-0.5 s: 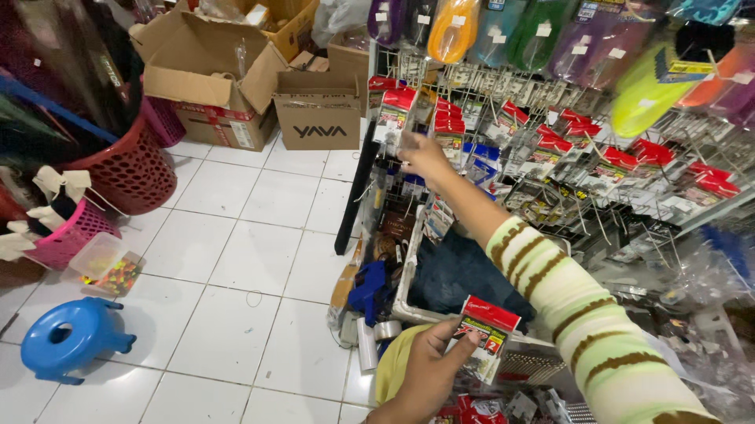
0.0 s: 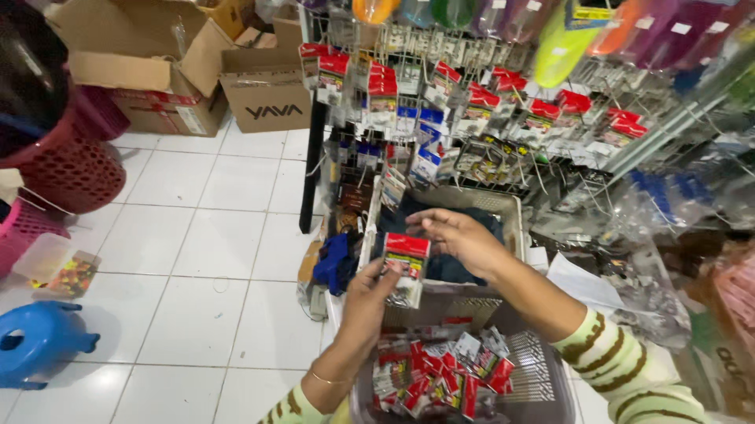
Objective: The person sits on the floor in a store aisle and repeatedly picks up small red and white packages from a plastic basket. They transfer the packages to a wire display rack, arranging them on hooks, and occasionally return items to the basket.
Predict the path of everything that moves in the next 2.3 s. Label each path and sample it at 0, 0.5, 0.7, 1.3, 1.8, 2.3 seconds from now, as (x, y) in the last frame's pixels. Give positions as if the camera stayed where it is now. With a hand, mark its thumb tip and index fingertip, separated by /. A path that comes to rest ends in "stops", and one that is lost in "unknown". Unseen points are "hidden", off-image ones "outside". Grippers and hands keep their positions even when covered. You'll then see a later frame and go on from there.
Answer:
red and white fishing hook packet: hidden (439, 266) (441, 263) (392, 178) (328, 83) (328, 80)
left hand: (399, 266)/(404, 256) (411, 270)/(413, 264) (413, 274)/(415, 265) (400, 274)/(411, 271) (396, 274)/(409, 273) (398, 273)/(412, 267)
right hand: (423, 223)/(409, 222) (434, 287)/(427, 264) (438, 282)/(432, 257) (406, 189)/(403, 159) (332, 98)/(335, 67) (333, 94)/(336, 68)

